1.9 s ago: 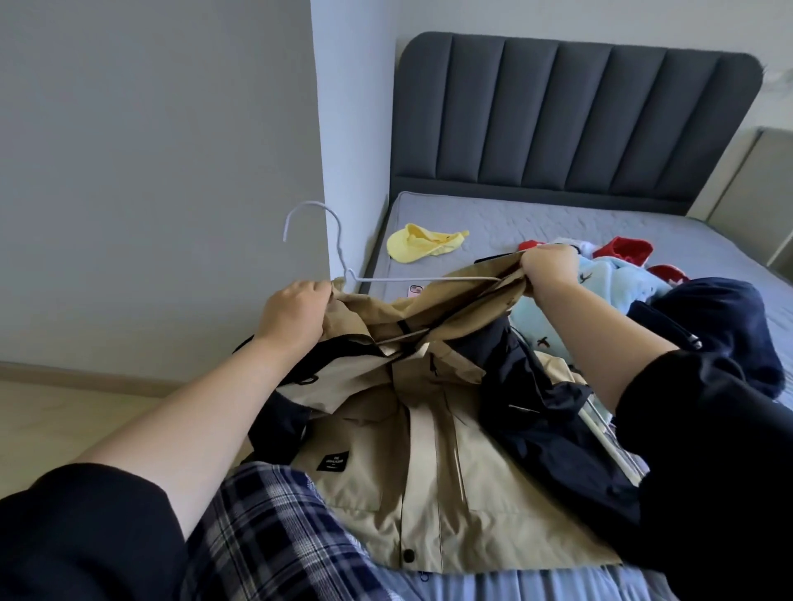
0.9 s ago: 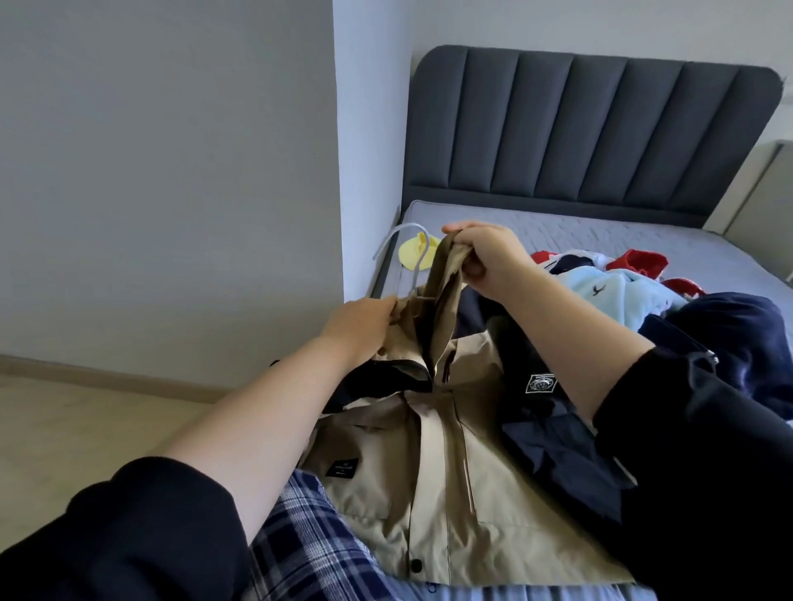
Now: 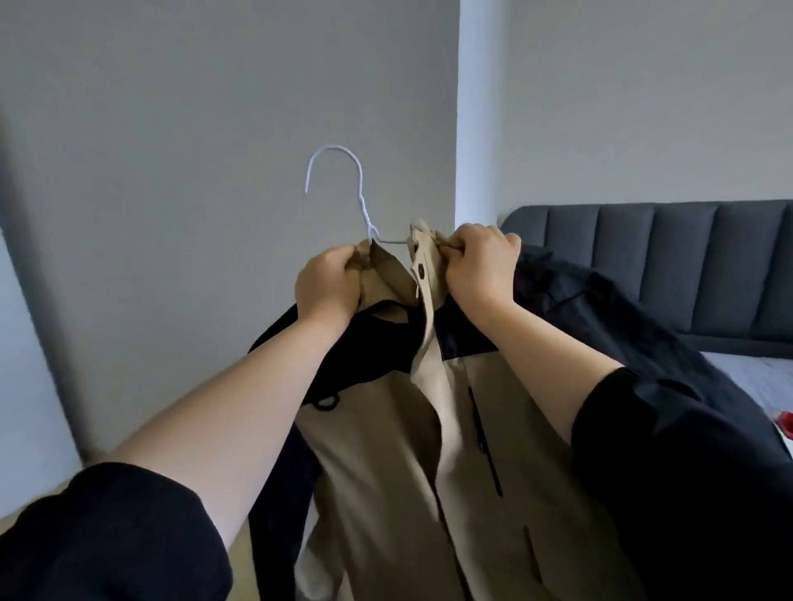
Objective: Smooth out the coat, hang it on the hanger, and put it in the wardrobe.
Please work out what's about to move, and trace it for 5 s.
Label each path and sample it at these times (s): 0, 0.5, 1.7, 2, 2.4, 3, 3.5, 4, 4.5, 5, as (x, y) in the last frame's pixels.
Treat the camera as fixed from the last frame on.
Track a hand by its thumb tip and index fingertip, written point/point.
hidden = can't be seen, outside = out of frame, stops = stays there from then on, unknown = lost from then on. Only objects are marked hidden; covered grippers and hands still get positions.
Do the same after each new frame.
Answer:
tan and black jacket: (446, 477) (226, 341) (210, 437) (219, 444) (223, 456) (180, 467) (195, 486) (195, 489) (235, 474) (259, 477)
white wire hanger: (373, 235) (180, 85) (208, 235) (218, 247) (227, 263) (205, 269) (252, 298) (237, 290) (256, 276) (264, 296)
left hand: (348, 258)/(360, 270) (139, 117)/(91, 150) (93, 243)/(95, 247) (113, 249)/(121, 251) (167, 288)/(153, 305) (134, 288)/(123, 300) (174, 309)/(167, 316) (166, 310)/(162, 316) (164, 282)/(148, 296) (214, 342)/(212, 359)
right hand: (457, 239)/(451, 251) (276, 115)/(269, 121) (269, 255)/(267, 266) (269, 260)/(274, 272) (271, 267)/(268, 281) (274, 296)/(288, 310) (246, 297)/(238, 300) (257, 289)/(266, 313) (298, 292)/(300, 296) (302, 303)/(306, 306)

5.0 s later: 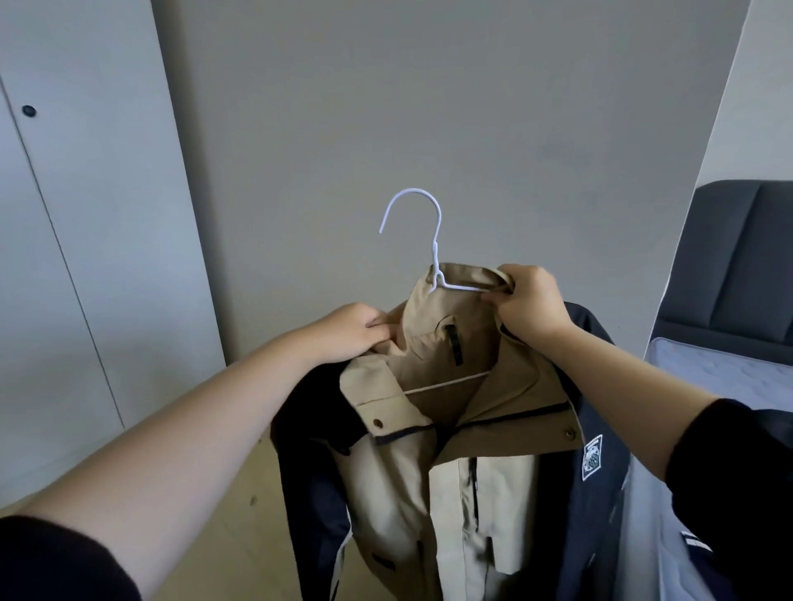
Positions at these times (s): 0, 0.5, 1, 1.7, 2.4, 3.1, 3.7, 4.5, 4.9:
tan and black jacket: (440, 489) (419, 495) (411, 487) (610, 394) outside outside outside outside outside
white wire hanger: (437, 279) (427, 289) (443, 283) outside outside outside (747, 530) stops
left hand: (396, 328)/(391, 346) (385, 316)/(361, 329) (388, 313)/(364, 324) (561, 55)/(543, 74) outside (704, 505)/(700, 487) outside outside outside
right hand: (488, 293)/(502, 300) (509, 304)/(514, 313) (508, 325)/(501, 318) outside outside outside outside outside outside

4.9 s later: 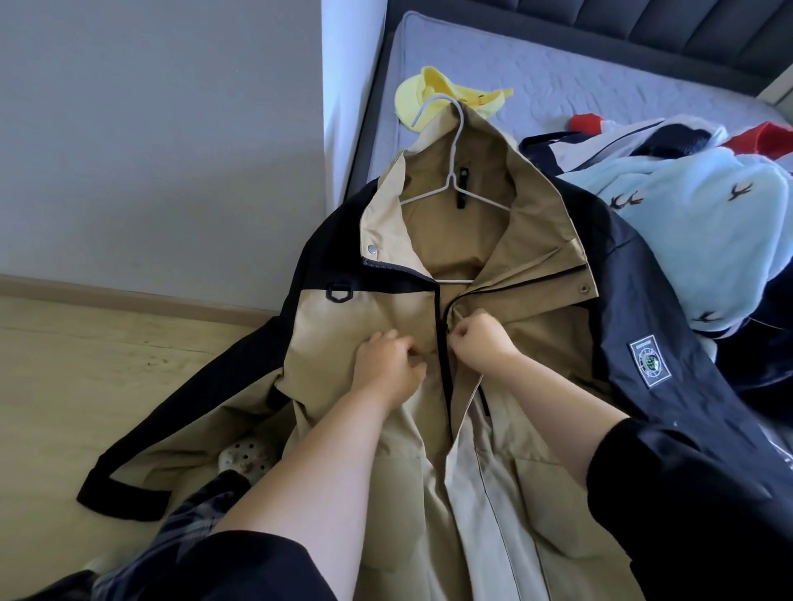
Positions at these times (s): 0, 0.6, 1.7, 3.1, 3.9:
tan and black jacket: (461, 421) (460, 427) (458, 416) (455, 402) (449, 412)
left hand: (422, 358)/(418, 349) (429, 368)/(423, 372) (437, 279)/(425, 293) (419, 303)/(416, 304) (426, 319)/(420, 315)
right hand: (457, 332)/(456, 342) (464, 298)/(462, 309) (479, 245)/(474, 269) (501, 218)/(509, 234) (508, 139)/(503, 123)

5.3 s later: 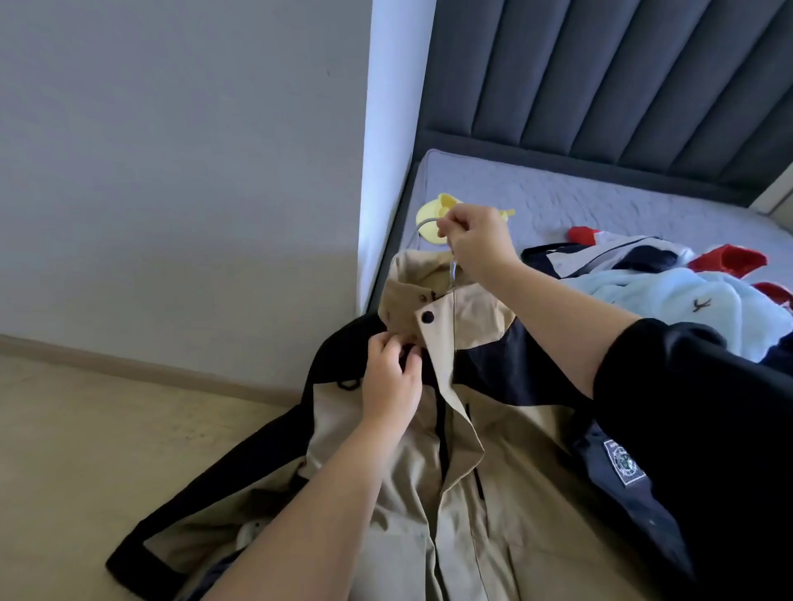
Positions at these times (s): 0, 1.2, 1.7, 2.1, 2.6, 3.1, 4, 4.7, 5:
tan and black jacket: (452, 477) hidden hidden hidden outside hidden hidden hidden hidden

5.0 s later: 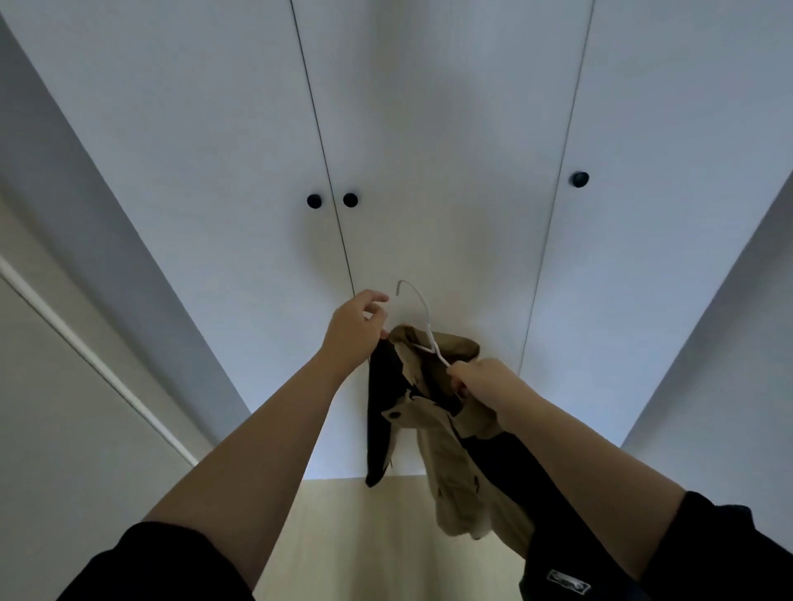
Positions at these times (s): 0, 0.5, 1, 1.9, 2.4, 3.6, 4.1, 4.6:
tan and black jacket: (465, 465) (434, 415) (393, 443) (274, 455) (243, 439) (264, 306) (261, 299) (261, 310)
white wire hanger: (434, 346) (415, 296) (385, 324) (240, 322) (216, 314) (222, 190) (222, 188) (218, 201)
white wardrobe door with black knob: (217, 204) (222, 194) (200, 220) (49, 293) (35, 230) stops
left hand: (378, 305)/(388, 299) (325, 214)/(324, 198) (272, 238)/(272, 248) outside (137, 391)/(127, 418) (209, 227)/(209, 241) (212, 216)/(212, 224) (224, 232)/(223, 220)
right hand: (448, 366)/(449, 388) (426, 321)/(422, 327) (390, 355)/(392, 357) (226, 351)/(232, 353) (187, 345)/(195, 342) (250, 184)/(244, 183) (248, 177)/(249, 165) (280, 204)/(279, 202)

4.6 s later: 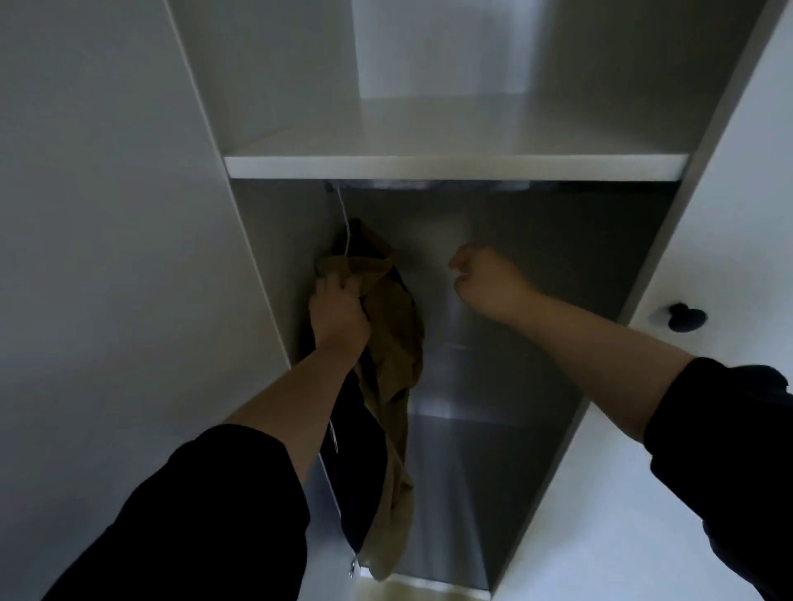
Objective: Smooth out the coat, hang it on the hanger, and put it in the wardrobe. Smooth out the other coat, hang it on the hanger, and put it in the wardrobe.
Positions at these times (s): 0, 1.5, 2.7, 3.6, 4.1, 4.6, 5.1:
tan and black jacket: (372, 397) (391, 395) (391, 395) hidden hidden hidden hidden
left hand: (355, 298)/(352, 277) outside unknown

